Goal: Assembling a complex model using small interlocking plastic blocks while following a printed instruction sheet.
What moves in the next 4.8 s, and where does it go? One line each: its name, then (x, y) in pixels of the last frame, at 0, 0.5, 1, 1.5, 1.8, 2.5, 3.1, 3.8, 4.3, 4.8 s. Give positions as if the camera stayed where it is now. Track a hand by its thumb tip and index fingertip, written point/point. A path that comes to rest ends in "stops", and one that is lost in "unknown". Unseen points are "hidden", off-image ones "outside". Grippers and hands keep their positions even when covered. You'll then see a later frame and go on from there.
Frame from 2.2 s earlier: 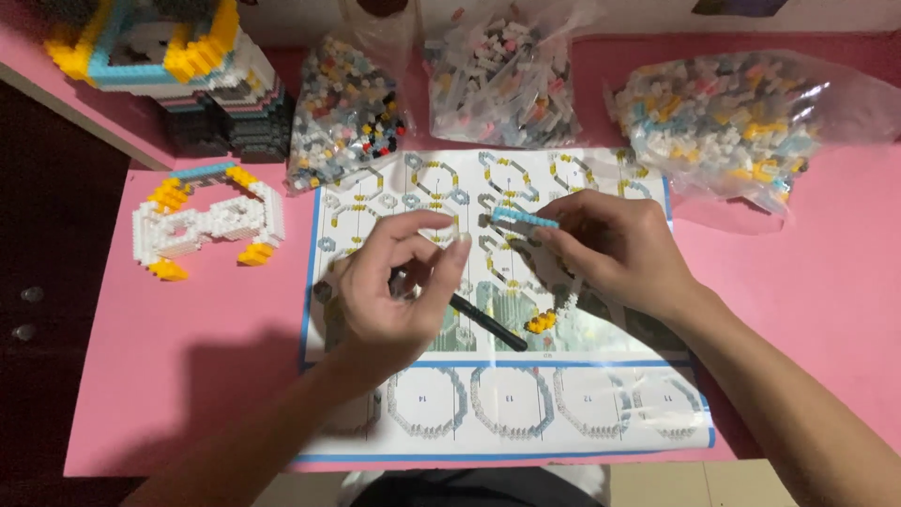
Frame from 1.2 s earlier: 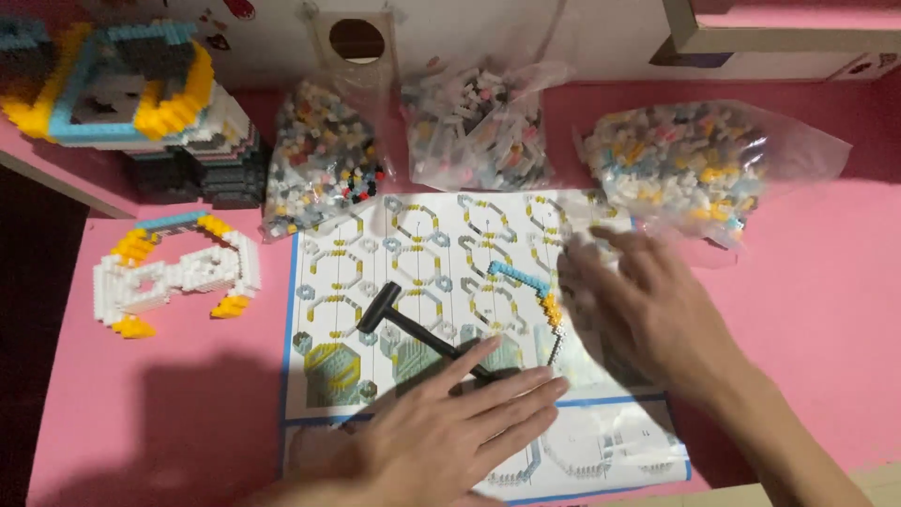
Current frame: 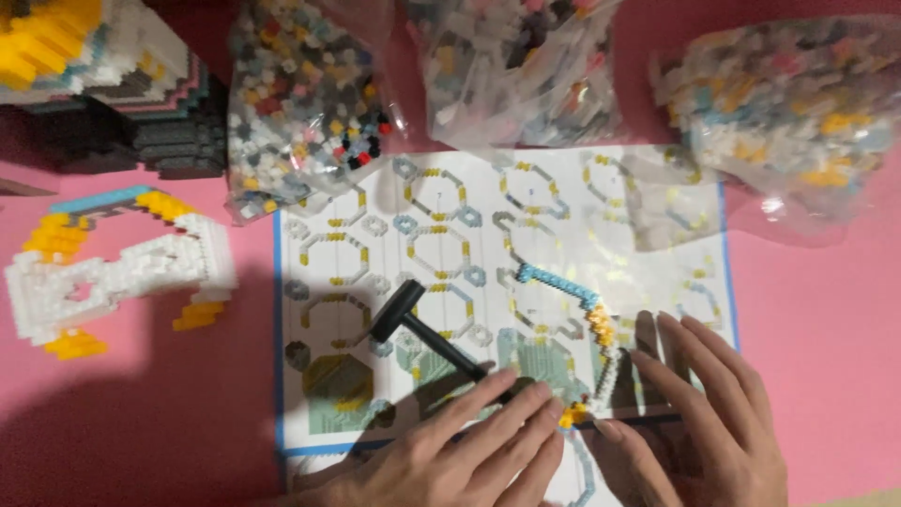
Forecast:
small black hammer: (448, 351) (454, 351) (633, 421) (640, 348) (655, 343) (642, 361) (697, 379) (632, 434) (611, 306) (587, 301)
curved blue, yellow and white block strip: (601, 327) (599, 327) (599, 327) (599, 338) (597, 336) (599, 342) (593, 308) (591, 296) (580, 281) (576, 289)
right hand: (607, 421)/(636, 355) (474, 400)/(496, 366) (692, 444)/(665, 447) (690, 414)/(676, 425) (699, 404)/(677, 421) (692, 425)/(675, 458) (759, 457)/(709, 465) (705, 469)/outside (679, 213)/(738, 286) (639, 220)/(713, 270)

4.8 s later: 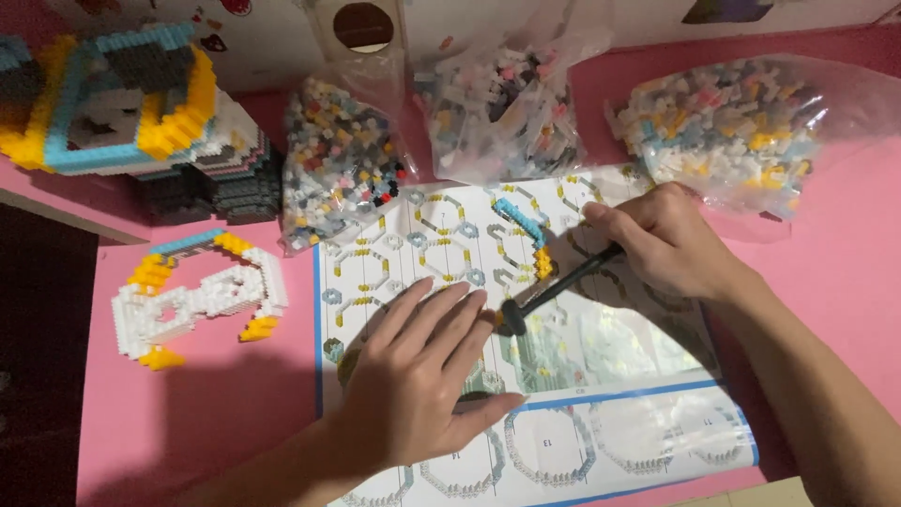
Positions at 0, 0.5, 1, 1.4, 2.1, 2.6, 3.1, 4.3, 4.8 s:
small black hammer: (563, 284) (559, 287) (574, 285) (566, 267) (559, 260) (561, 255) (561, 253) (533, 271) (556, 261)
curved blue, yellow and white block strip: (542, 262) (546, 264) (527, 270) (513, 266) (499, 269) (490, 269) (480, 273) (493, 296) (473, 294)
left hand: (523, 398)/(486, 324) (511, 364)/(484, 310) (459, 311)/(453, 313) (475, 324)/(448, 305) (473, 317)/(451, 308) (456, 304)/(451, 304) (435, 298)/(443, 304) (467, 311)/(452, 315) (451, 305)/(446, 305)
right hand: (590, 211)/(654, 245) (586, 214)/(627, 259) (592, 209)/(642, 249) (620, 204)/(661, 234) (606, 194)/(652, 246) (602, 192)/(654, 247) (605, 189)/(656, 242) (581, 207)/(622, 255) (598, 195)/(644, 247)

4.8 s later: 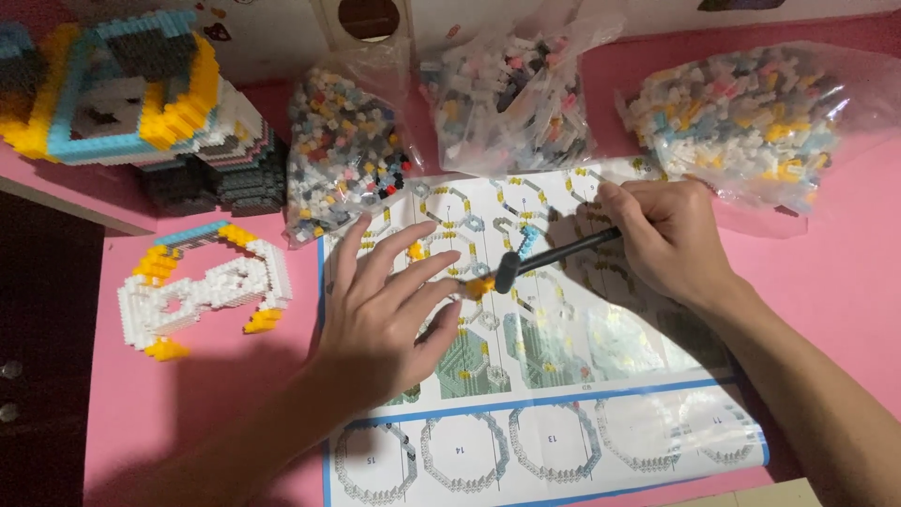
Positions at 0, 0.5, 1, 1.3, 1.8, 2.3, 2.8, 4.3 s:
small black hammer: (563, 252) (562, 248) (567, 240) (562, 242) (566, 276) (502, 416) (513, 392) (513, 392)
curved blue, yellow and white block strip: (477, 286) (467, 287) (458, 297) (453, 297) (460, 303) (485, 338) (505, 459) (461, 257)
left hand: (455, 296)/(450, 296) (441, 288)/(456, 281) (463, 302)/(459, 287) (434, 297)/(451, 292) (463, 307)/(459, 297) (487, 353)/(464, 334) outside/(545, 506) (429, 283)/(443, 300)
right hand: (607, 185)/(654, 239) (610, 183)/(655, 237) (616, 177)/(665, 232) (616, 179)/(659, 233) (594, 210)/(639, 259) (517, 380)/(537, 346) (552, 364)/(518, 350) (531, 282)/(542, 306)

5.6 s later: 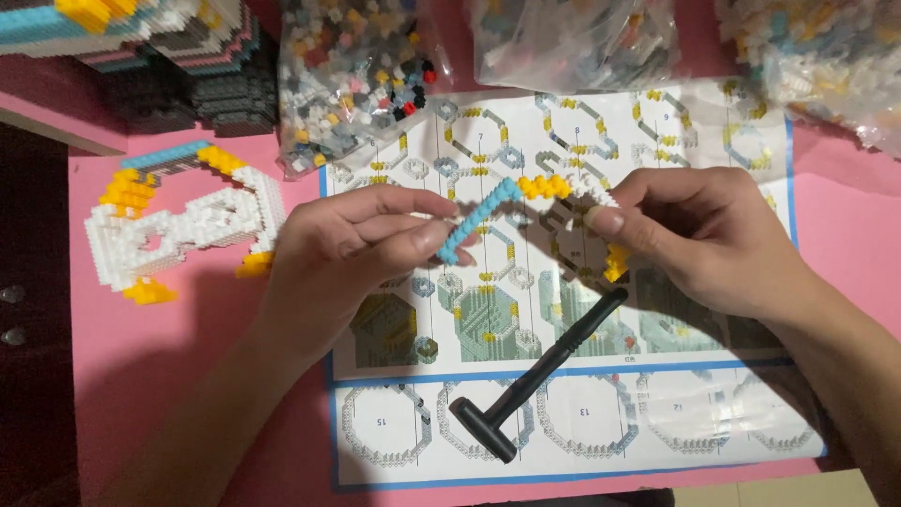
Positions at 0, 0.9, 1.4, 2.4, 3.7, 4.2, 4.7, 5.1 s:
small black hammer: (542, 368) (542, 368) (542, 368) (502, 323) (510, 320) stops
curved blue, yellow and white block strip: (543, 187) (590, 128) stops
left hand: (436, 236)/(453, 217) (476, 351)/(511, 309) (460, 284)/(486, 249) (440, 300)/(443, 271) (495, 336)/(500, 253) (492, 328)/(498, 253) (491, 323)/(499, 253) (486, 319)/(499, 253)
right hand: (597, 218)/(611, 248) (657, 164)/(655, 180) stops

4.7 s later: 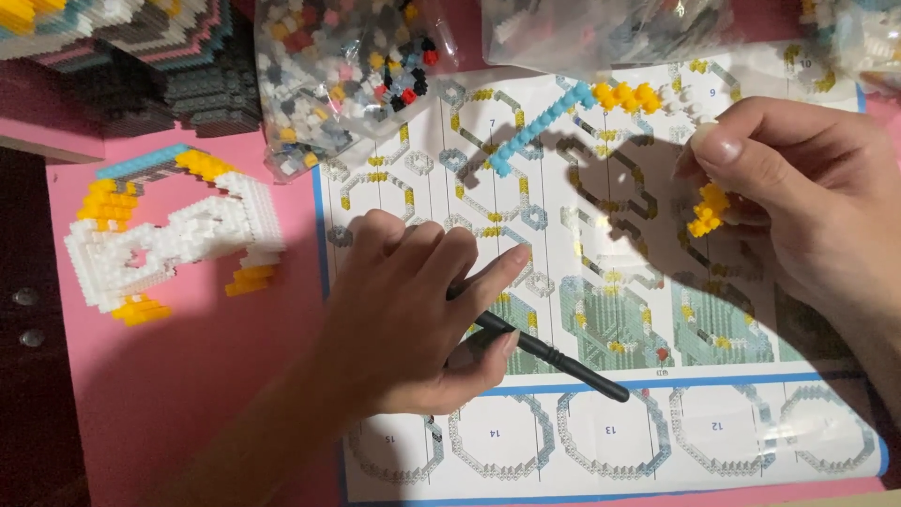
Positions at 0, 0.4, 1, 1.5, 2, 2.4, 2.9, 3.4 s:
left hand: (509, 332)/(517, 256) (503, 327)/(518, 255) (499, 328)/(520, 257) (492, 314)/(515, 252) (489, 319)/(514, 253) (474, 318)/(514, 249) stops

